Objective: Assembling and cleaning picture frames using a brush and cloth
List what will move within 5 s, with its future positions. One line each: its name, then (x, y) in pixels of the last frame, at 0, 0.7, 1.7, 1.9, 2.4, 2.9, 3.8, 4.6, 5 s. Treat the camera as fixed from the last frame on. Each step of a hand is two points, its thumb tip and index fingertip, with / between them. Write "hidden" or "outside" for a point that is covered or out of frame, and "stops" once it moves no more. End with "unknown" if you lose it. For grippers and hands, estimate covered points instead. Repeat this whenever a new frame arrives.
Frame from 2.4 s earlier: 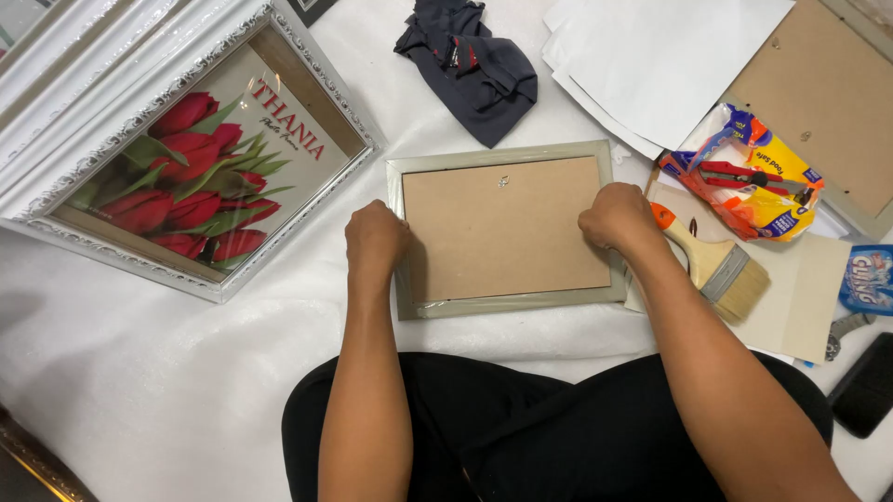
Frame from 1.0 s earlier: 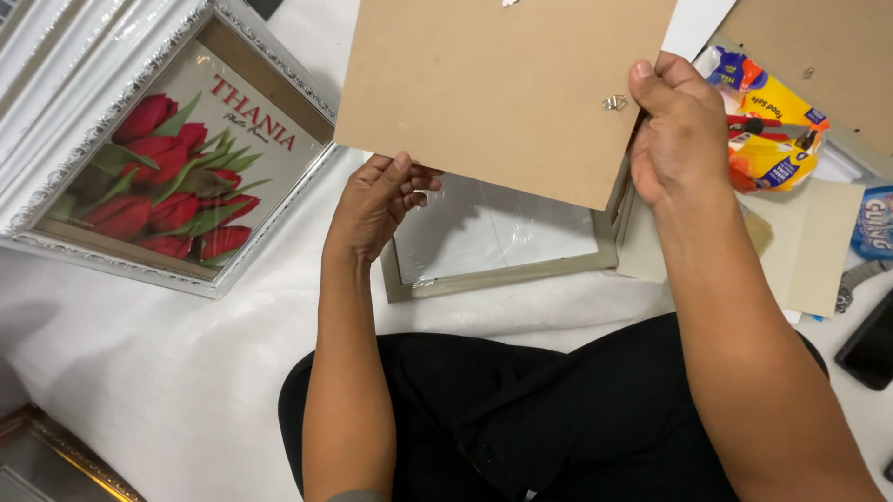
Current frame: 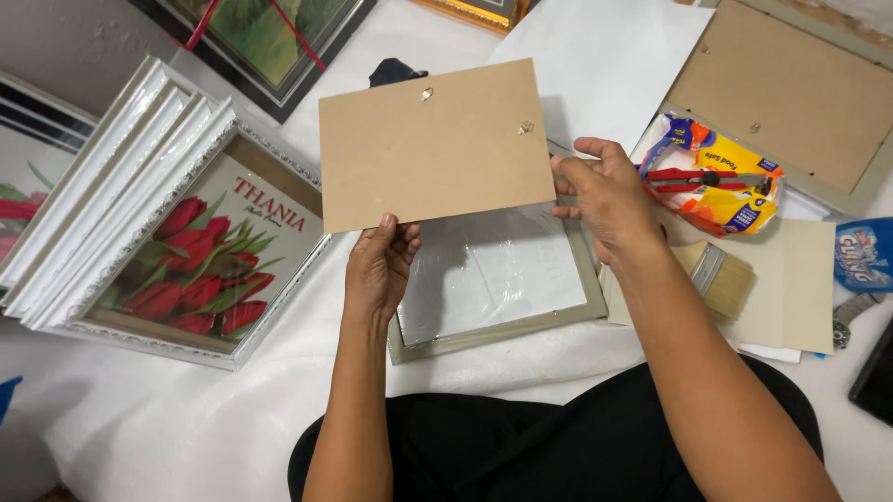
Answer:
brown backing board: (435, 145) (434, 101) (415, 123) stops
grey-green picture frame: (494, 265) (494, 265) (472, 274) (467, 257) (460, 255) (480, 254) stops
clear plastic film: (491, 275) (491, 275) (468, 275) (463, 260) (456, 256) (458, 259) (452, 309) (481, 360) (492, 389)
white paper insert: (491, 272) (491, 272) (469, 275) (464, 258) (457, 255) (477, 252) stops
left hand: (387, 218)/(396, 223) (398, 139)/(404, 149) (375, 284)/(360, 291) (373, 277)/(358, 281) (400, 281)/(371, 252) (395, 279)/(393, 266) (393, 308)/(411, 251) (478, 414)/(445, 371) (441, 418)/(440, 408)
right hand: (555, 159)/(580, 146) (572, 156)/(573, 135) (537, 236)/(560, 202) (534, 220)/(559, 185) (508, 244)/(532, 200) (515, 239)/(512, 236) (527, 313)/(534, 316) (517, 398)/(531, 363) (569, 386)/(565, 373)

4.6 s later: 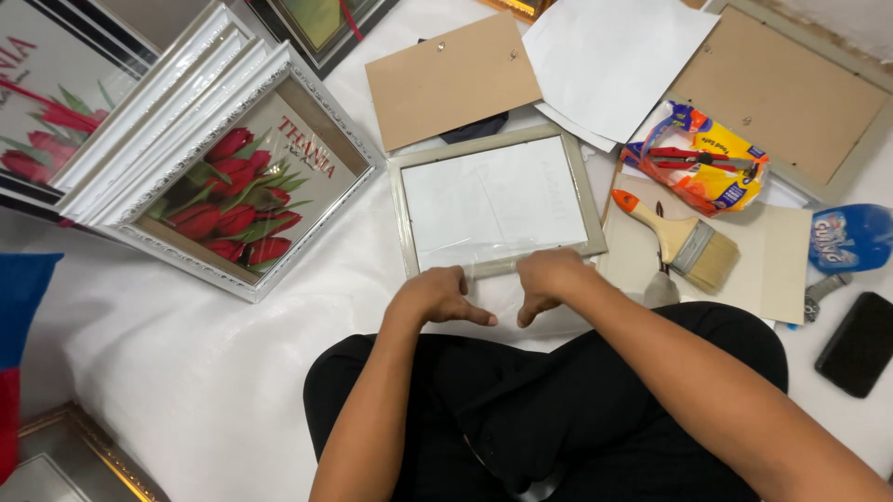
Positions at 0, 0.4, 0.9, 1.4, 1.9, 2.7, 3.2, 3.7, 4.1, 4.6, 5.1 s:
clear plastic film: (495, 286) (502, 313) (520, 313) (518, 309) (500, 310) (505, 319) (506, 323) (508, 304) (518, 306) (528, 316) (505, 300)
left hand: (491, 326)/(461, 298) (455, 337)/(454, 330) (495, 339)/(487, 322) (488, 327)/(477, 313) (485, 343)/(467, 326) (506, 370)/(476, 360) (502, 362)/(483, 352) (503, 355)/(486, 350) (495, 355)/(480, 353) (506, 358)/(484, 342) (429, 213)/(404, 197)
right hand: (525, 323)/(538, 298) (570, 322)/(567, 312) (576, 305)/(572, 286) (570, 321)/(560, 307) (535, 333)/(510, 322) (532, 357)/(528, 344) (491, 354)/(513, 353) (491, 329)/(499, 323) (495, 331)/(515, 339) (508, 302)/(518, 281) (525, 210)/(545, 184)

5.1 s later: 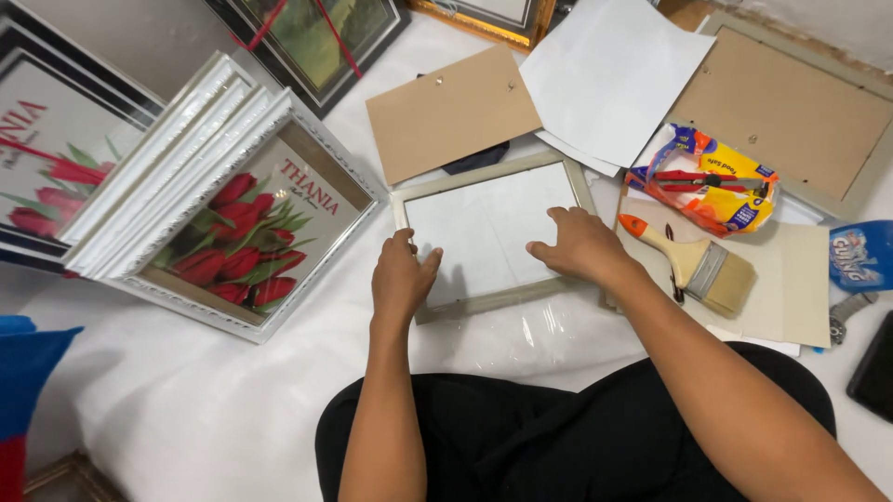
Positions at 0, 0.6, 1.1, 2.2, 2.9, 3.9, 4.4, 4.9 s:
white paper insert: (491, 233) (495, 227) (496, 220) (448, 204) (467, 193) (494, 162) (523, 138) (616, 76)
left hand: (436, 253)/(409, 236) (464, 266)/(423, 224) (434, 238)/(439, 218) (420, 221)/(420, 196) (414, 223)/(413, 203) (415, 227)/(408, 220) (462, 212)/(455, 209) (558, 131)/(549, 134)
right hand: (535, 246)/(554, 215) (516, 257)/(540, 214) (526, 223)/(558, 192) (508, 220)/(510, 259) (533, 200)/(534, 201) (613, 141)/(643, 114) (536, 188)/(534, 207) (578, 162)/(570, 185)

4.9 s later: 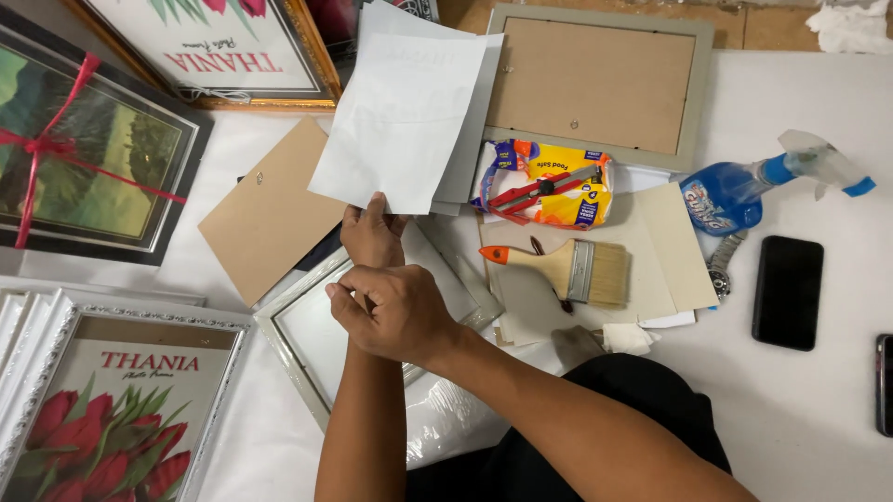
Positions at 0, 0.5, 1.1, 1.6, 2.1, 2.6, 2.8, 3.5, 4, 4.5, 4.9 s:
paintbrush with orange-tipped handle: (561, 268) (561, 268) (561, 268) (588, 278) (435, 270) (437, 254) (421, 249) (407, 266) (396, 281) stops
left hand: (378, 192)/(374, 195) (461, 234)/(435, 221) (486, 276)/(489, 253) (539, 300)/(529, 280) (373, 318)/(374, 309) (342, 291)/(364, 277) (566, 303)/(559, 278) (628, 339)/(613, 296) (618, 336)/(596, 313) (657, 340)/(687, 304) (663, 339)/(671, 292)
right hand: (337, 288)/(347, 306) (341, 272)/(351, 288) (344, 274)/(351, 285) (337, 277)/(342, 288) (368, 301)/(381, 297) (394, 261)/(385, 243) (387, 254)/(367, 231) (368, 274)/(359, 261) (360, 290)/(352, 279) (361, 286)/(352, 273) (356, 288)/(345, 275)

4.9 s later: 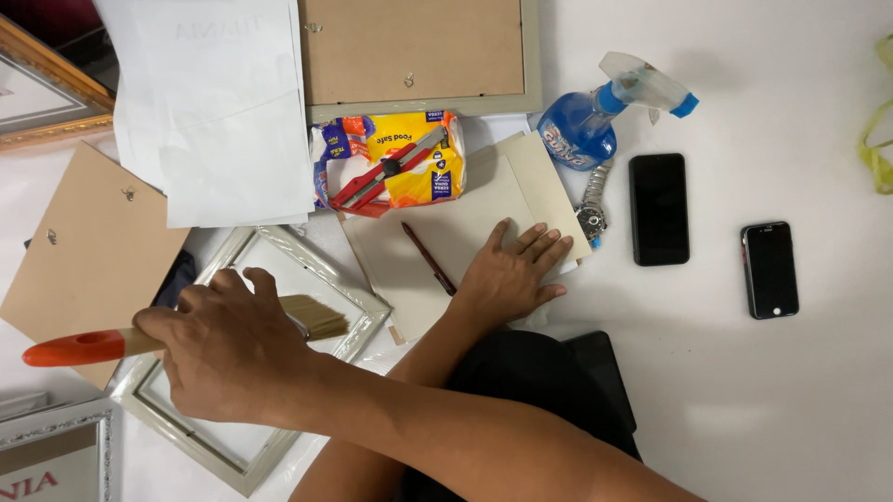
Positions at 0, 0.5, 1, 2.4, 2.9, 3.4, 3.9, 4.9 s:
paintbrush with orange-tipped handle: (209, 332) (200, 295) (236, 363) (248, 307) (176, 408) (207, 418) (240, 294) (263, 268)
left hand: (565, 289)/(565, 237) (233, 420)/(193, 398) (255, 487)/(179, 448) (268, 456)/(184, 437) (259, 467)/(180, 443) (262, 464)/(184, 439) (264, 464)/(184, 439) (260, 454)/(179, 436)
right hand: (172, 351)/(158, 334) (139, 300)/(158, 294) (227, 365)/(234, 353) (239, 312)/(231, 307) (165, 424)/(155, 412) (185, 431)/(182, 415) (228, 313)/(216, 303) (249, 272)/(258, 274)

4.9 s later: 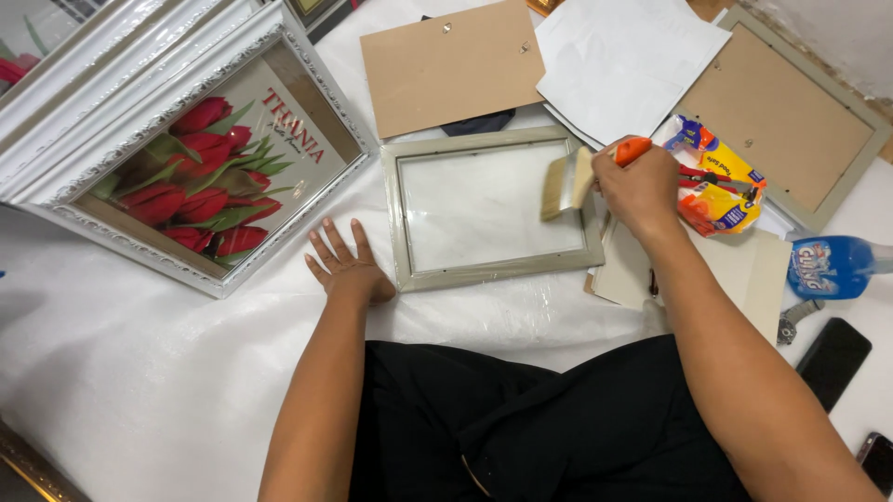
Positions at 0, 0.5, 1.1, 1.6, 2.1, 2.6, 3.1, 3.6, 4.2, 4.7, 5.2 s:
paintbrush with orange-tipped handle: (586, 173) (410, 175) (518, 205) (591, 198) (433, 233) (466, 223) (451, 229) (560, 201) (545, 146) (507, 178) (755, 261)
right hand: (605, 167)/(601, 173) (415, 175)/(412, 169) (521, 212)/(517, 203) (604, 195)/(597, 188) (446, 231)/(440, 221) (475, 218)/(473, 214) (464, 219)/(457, 214) (560, 199)/(565, 199) (539, 160)/(541, 152) (502, 173)/(500, 166) (706, 243)/(725, 237)

